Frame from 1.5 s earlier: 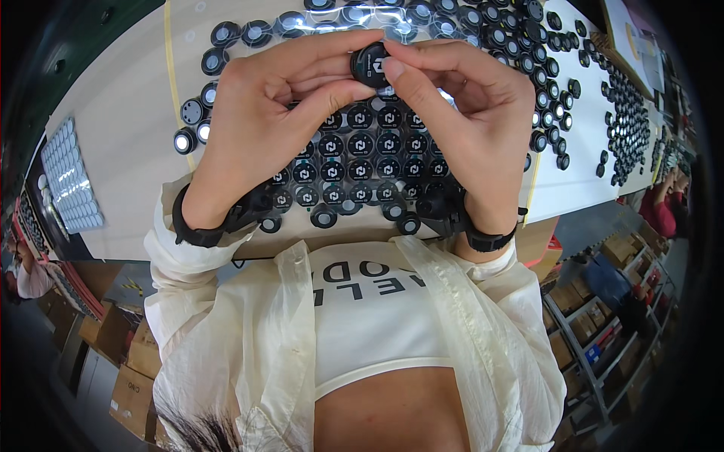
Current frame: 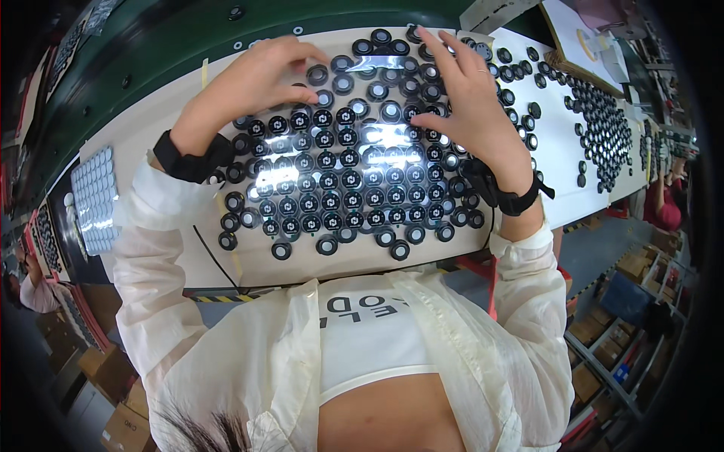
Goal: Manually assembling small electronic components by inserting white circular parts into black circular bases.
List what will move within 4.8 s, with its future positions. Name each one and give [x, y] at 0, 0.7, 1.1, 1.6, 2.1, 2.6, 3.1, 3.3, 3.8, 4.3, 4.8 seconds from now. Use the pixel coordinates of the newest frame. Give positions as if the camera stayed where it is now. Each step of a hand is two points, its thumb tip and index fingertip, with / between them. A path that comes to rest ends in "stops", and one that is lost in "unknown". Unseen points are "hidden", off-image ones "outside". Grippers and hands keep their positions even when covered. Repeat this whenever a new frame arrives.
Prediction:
clear sheet of round black stickers: [345, 175] [354, 177] [358, 175] [371, 171] [383, 191] [356, 204] [352, 186] stops
black round base: [342, 64] [342, 64] [342, 64] [342, 64] [342, 64] [342, 64] [342, 64] [342, 60] [382, 93] [386, 106] [389, 109]
round black logo sticker: hidden hidden hidden hidden hidden hidden [431, 160] [414, 127] [405, 114] [396, 113] [394, 113]
left hand: [317, 98]/[322, 66] [390, 146]/[390, 82] [391, 128]/[396, 92] [403, 131]/[401, 121] [403, 161]/[434, 84] [389, 176]/[409, 121] [332, 77]/[344, 42] [333, 67]/[347, 46] [362, 86]/[383, 81] [378, 134]/[387, 90] [378, 136]/[386, 90]
right hand: [423, 110]/[426, 33] [416, 124]/[408, 83] [415, 120]/[422, 101] [427, 127]/[436, 107] [445, 159]/[460, 90] [445, 163]/[449, 158] [443, 169]/[448, 155] [423, 135]/[429, 122] [416, 120]/[419, 102] [405, 122]/[405, 105] [401, 122]/[401, 105]

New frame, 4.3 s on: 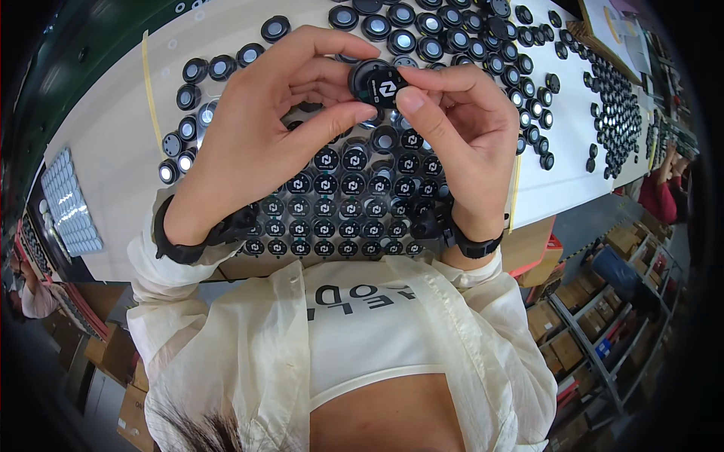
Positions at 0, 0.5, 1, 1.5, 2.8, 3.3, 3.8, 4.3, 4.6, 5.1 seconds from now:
black round base: [371, 81] [375, 85] [367, 78] hidden hidden hidden hidden hidden hidden [365, 30]
black round base: hidden hidden hidden hidden hidden [351, 11] [368, 87] [381, 86] [381, 83] [363, 30]
round black logo sticker: [387, 87] [383, 86] [372, 78] hidden hidden hidden hidden hidden hidden hidden
round black logo sticker: hidden hidden hidden [418, 141] [416, 122] [419, 76] [398, 89] [390, 87] [387, 83] [368, 31]
left hand: [360, 117]/[373, 53] [359, 118]/[372, 52] [347, 102]/[367, 47] outside outside [348, 35]/[349, 10] [358, 124]/[371, 57] [372, 113]/[383, 55] [368, 107]/[383, 56] [351, 62]/[366, 9]
right hand: [400, 101]/[400, 75] [394, 99]/[394, 74] [382, 94]/[387, 69] [464, 101]/[468, 57] [429, 136]/[437, 117] [431, 89]/[435, 58] [407, 104]/[415, 69] [402, 97]/[406, 79] [395, 94]/[399, 80] [393, 89]/[389, 50]

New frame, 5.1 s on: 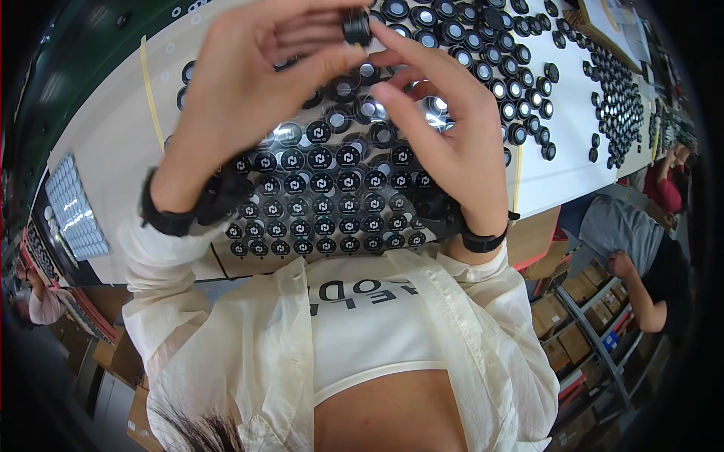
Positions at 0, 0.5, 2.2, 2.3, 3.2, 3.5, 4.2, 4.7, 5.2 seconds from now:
clear sheet of round black stickers: [322, 179] [322, 179] [351, 173] [354, 172] [332, 229] [331, 253] [403, 318] [373, 184] [374, 174]
left hand: [345, 60]/[358, 6] [260, 74]/[288, 24] [262, 126]/[252, 47] [261, 136]/[258, 66] [303, 195]/[273, 183] [303, 230]/[260, 213] [350, 348]/[346, 299] [312, 195]/[330, 95] [356, 163]/[376, 81]
right hand: [388, 84]/[382, 46] [372, 171]/[359, 87] [480, 145]/[466, 121] [483, 145]/[467, 119] [435, 181]/[450, 149] [415, 209]/[446, 204] [411, 336]/[413, 306] [434, 160]/[421, 101] [428, 136]/[424, 125]

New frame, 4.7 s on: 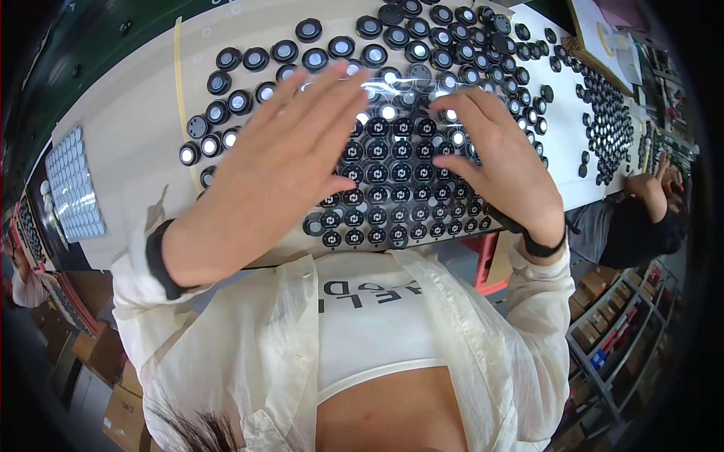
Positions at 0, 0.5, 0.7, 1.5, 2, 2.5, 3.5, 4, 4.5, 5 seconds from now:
clear sheet of round black stickers: [398, 169] [393, 166] [385, 163] [384, 161] [384, 161] [384, 161] [384, 161] [384, 161] [380, 160] [380, 150]
black round base: [309, 31] [309, 31] [309, 31] [359, 75] [381, 81] [383, 83] hidden hidden hidden hidden
black round base: [256, 59] [256, 59] [256, 59] [256, 59] [256, 59] [256, 59] [256, 59] [258, 59] [335, 104] [355, 93]
round black logo sticker: [425, 127] [416, 122] [418, 160] [397, 85] [387, 88] [387, 88] hidden hidden hidden hidden
round black logo sticker: hidden hidden hidden hidden hidden hidden [388, 119] [387, 120] [383, 119] [408, 125]
left hand: [335, 181]/[367, 90] [372, 160]/[398, 87] [370, 141]/[401, 77] [338, 103]/[356, 49] [361, 106]/[373, 55] [361, 104]/[381, 64] outside [237, 72]/[263, 41] [324, 120]/[349, 95] [336, 127]/[354, 72]
right hand: [445, 159]/[438, 105] [441, 138]/[438, 128] [448, 161]/[446, 150] [404, 96]/[411, 69] [399, 97]/[402, 83] [396, 98]/[400, 82] [397, 93]/[399, 56] [401, 125]/[403, 108] [398, 123]/[402, 115] [417, 135]/[426, 111]

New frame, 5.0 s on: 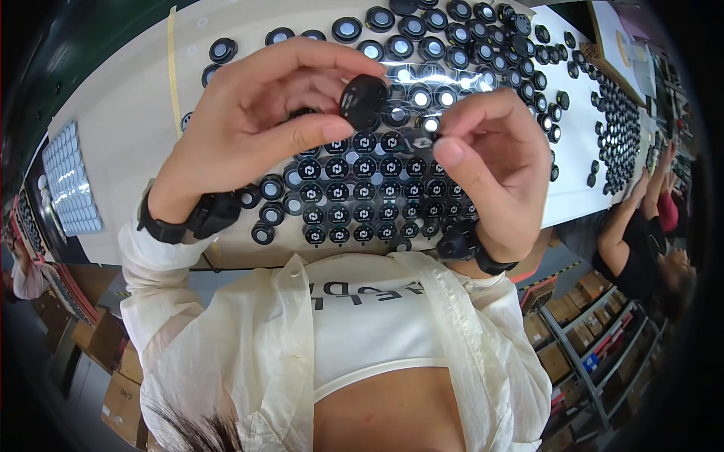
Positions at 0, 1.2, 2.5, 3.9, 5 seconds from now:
black round base: [363, 102] [378, 93] [385, 93] [387, 89] hidden
round black logo sticker: [422, 142] [388, 97] [390, 94] [390, 89] hidden
left hand: [339, 135]/[362, 72] [353, 117]/[368, 62] [358, 116]/[372, 61] [355, 110]/[371, 62] [322, 110]/[366, 74]
right hand: [430, 151]/[442, 124] [398, 104]/[407, 85] [398, 100]/[406, 80] [393, 96]/[400, 77] [378, 133]/[380, 126]

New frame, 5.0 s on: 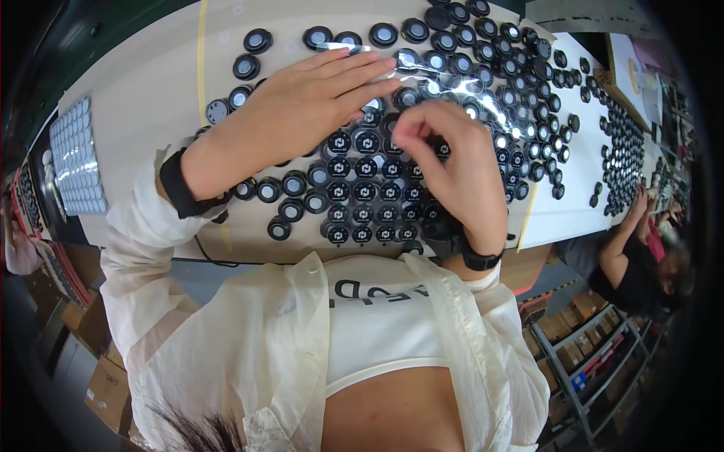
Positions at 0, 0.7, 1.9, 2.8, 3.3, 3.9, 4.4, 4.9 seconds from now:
black round base: [258, 42] [298, 33] [411, 100] [421, 101] [421, 100] [414, 94] hidden hidden
round black logo sticker: [391, 127] [413, 110] [428, 107] [428, 102] [426, 102] [416, 95] hidden hidden
left hand: [353, 113]/[400, 83] [289, 52]/[299, 19] [392, 128]/[417, 72] [396, 128]/[419, 74] [399, 126]/[418, 70] [399, 117]/[417, 71] outside [228, 62]/[260, 32]
right hand: [408, 142]/[410, 135] [421, 130]/[433, 111] [436, 113]/[449, 98] [437, 109]/[450, 106] [434, 107]/[448, 105] [424, 104]/[432, 101] [421, 103]/[421, 83] [382, 125]/[383, 107]

